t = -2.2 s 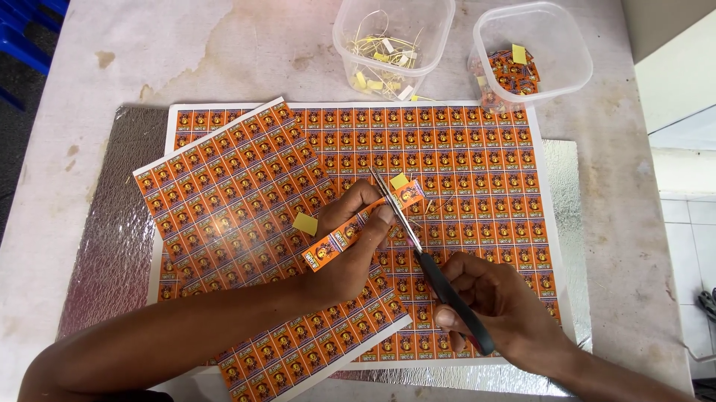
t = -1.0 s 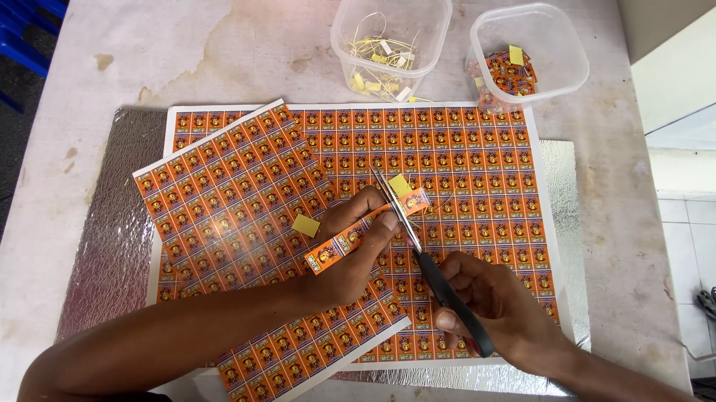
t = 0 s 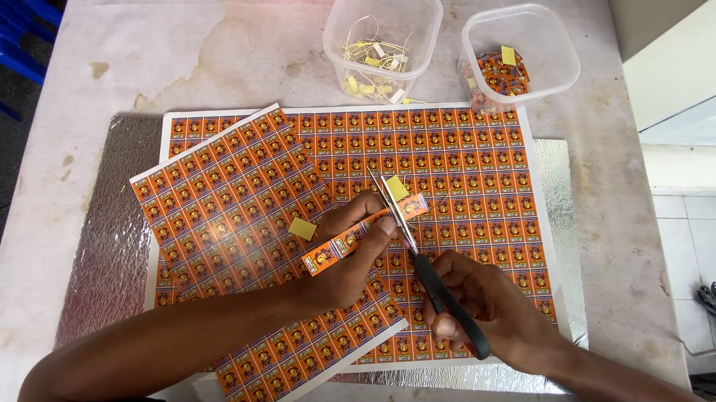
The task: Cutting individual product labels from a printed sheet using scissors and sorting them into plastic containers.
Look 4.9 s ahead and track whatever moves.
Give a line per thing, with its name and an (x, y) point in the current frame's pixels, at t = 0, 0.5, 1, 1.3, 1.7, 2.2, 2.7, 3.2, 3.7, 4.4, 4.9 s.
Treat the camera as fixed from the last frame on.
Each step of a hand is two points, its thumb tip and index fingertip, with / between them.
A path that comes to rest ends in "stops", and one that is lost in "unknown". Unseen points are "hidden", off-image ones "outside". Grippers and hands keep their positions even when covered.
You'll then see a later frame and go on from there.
black-handled scissors: (423, 266) (423, 264) (426, 258) (444, 248) (455, 242) (481, 220) (439, 240) (424, 254) stops
strip of orange labels: (362, 232) (365, 235) (351, 245) (348, 242) (339, 230) (394, 269) (332, 216) (330, 220) (334, 219) (333, 227) (334, 228)
left hand: (391, 219)/(387, 237) (394, 222)/(395, 243) (394, 224)/(394, 244) (390, 219)/(381, 236) (374, 207)/(374, 222) (433, 273)/(414, 276) (362, 201)/(364, 215) (363, 198)/(369, 212) (368, 200)/(371, 214) (369, 203)/(364, 222) (368, 203)/(367, 222)
right hand: (435, 321)/(422, 295) (433, 319)/(431, 298) (426, 310)/(435, 297) (444, 306)/(441, 278) (461, 300)/(445, 275) (445, 285)/(467, 254) (443, 293)/(446, 277) (428, 304)/(432, 290) (425, 306)/(430, 294) stops

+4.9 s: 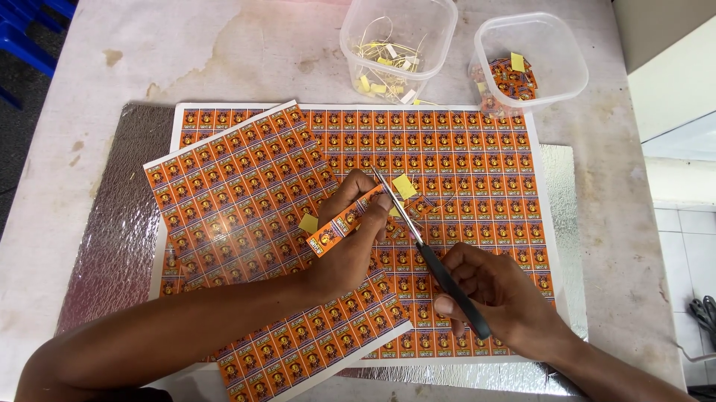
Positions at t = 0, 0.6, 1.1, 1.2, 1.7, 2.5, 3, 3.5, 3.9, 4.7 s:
strip of orange labels: (347, 220) (348, 221) (348, 222) (348, 222) (350, 221) (354, 224) (356, 226) stops
left hand: (382, 196)/(378, 216) (385, 197)/(377, 216) (384, 197)/(378, 216) (383, 197)/(378, 216) (390, 199)/(384, 219) (396, 204)/(385, 223) (397, 206)/(390, 224) (399, 208)/(388, 226) stops

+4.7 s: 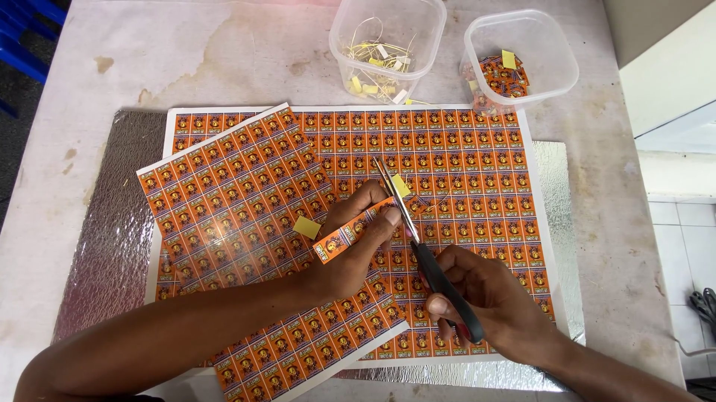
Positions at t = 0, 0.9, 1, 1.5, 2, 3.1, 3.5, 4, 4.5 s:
black-handled scissors: (423, 254) (426, 255) (425, 255) (425, 256) (425, 257) (480, 222) (476, 206) (494, 185) (425, 259)
strip of orange labels: (354, 229) (356, 233) (354, 233) (355, 234) (358, 234) (392, 260) (407, 271) (405, 224) (365, 189)
left hand: (392, 212)/(383, 227) (400, 216)/(393, 237) (399, 216)/(392, 235) (399, 217)/(391, 238) (404, 218)/(399, 242) (433, 258)/(441, 241) (451, 289)/(455, 252) (413, 227)/(405, 229) (372, 186)/(364, 205)
right hand: (426, 304)/(431, 292) (429, 305)/(429, 287) (427, 304)/(426, 287) (423, 307)/(428, 290) (426, 303)/(432, 293) (447, 281)/(466, 255) (445, 263)/(470, 251) (469, 243)/(483, 226) (429, 314)/(429, 295)

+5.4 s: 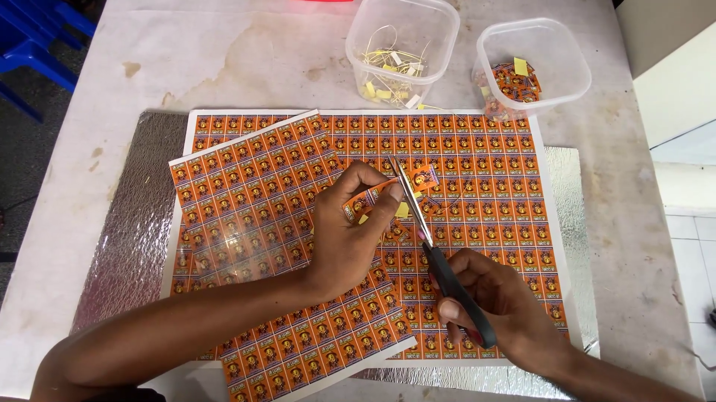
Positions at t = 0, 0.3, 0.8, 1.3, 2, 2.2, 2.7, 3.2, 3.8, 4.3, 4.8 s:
strip of orange labels: (388, 190) (390, 190) (390, 190) (393, 192) (392, 190) (392, 191) (398, 198) (398, 199) (397, 199) (400, 201) (402, 205)
left hand: (397, 187)/(390, 200) (396, 187)/(390, 204) (397, 188)/(388, 204) (399, 188)/(390, 206) (399, 187)/(391, 205) (399, 187)/(389, 206) (406, 195)/(399, 214) (406, 196)/(398, 214) (407, 196)/(399, 215) (407, 200)/(401, 215) (413, 203)/(403, 223)

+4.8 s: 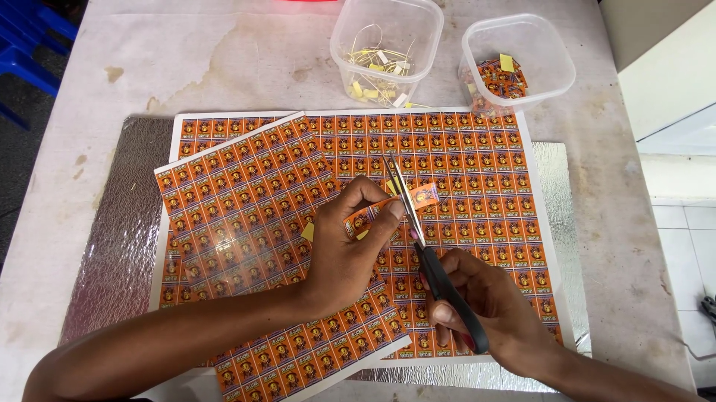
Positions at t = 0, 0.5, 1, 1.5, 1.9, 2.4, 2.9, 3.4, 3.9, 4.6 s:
strip of orange labels: (389, 205) (389, 206) (388, 205) (392, 211) (374, 218) (358, 206) (360, 208) (359, 209) (360, 209) (368, 217)
left hand: (399, 203)/(391, 224) (398, 206)/(390, 226) (397, 206)/(389, 226) (401, 211)/(395, 231) (400, 209)/(392, 229) (385, 194)/(381, 209) (387, 197)/(384, 211) (389, 196)/(385, 210) (387, 196)/(383, 210) (394, 206)/(389, 223)

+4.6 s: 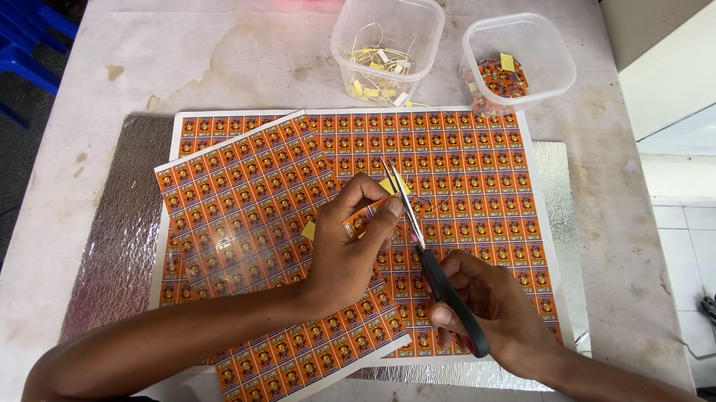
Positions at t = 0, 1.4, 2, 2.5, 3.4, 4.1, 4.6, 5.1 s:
black-handled scissors: (428, 260) (426, 262) (427, 261) (428, 261) (450, 236) (430, 250) (434, 244) (436, 239)
strip of orange labels: (369, 216) (373, 220) (372, 220) (372, 220) (368, 200) (363, 181) (381, 181) (390, 171)
left hand: (395, 205)/(390, 222) (399, 210)/(394, 228) (399, 210)/(394, 228) (399, 210)/(393, 227) (390, 196)/(383, 203) (371, 184)/(362, 190) (374, 194)/(371, 206) (372, 189)/(377, 198)
right hand: (429, 311)/(438, 298) (428, 312)/(432, 298) (426, 311)/(434, 298) (427, 312)/(436, 298) (439, 289)/(454, 281) (425, 298)/(441, 287) (429, 290)/(444, 281) (431, 289)/(446, 281)

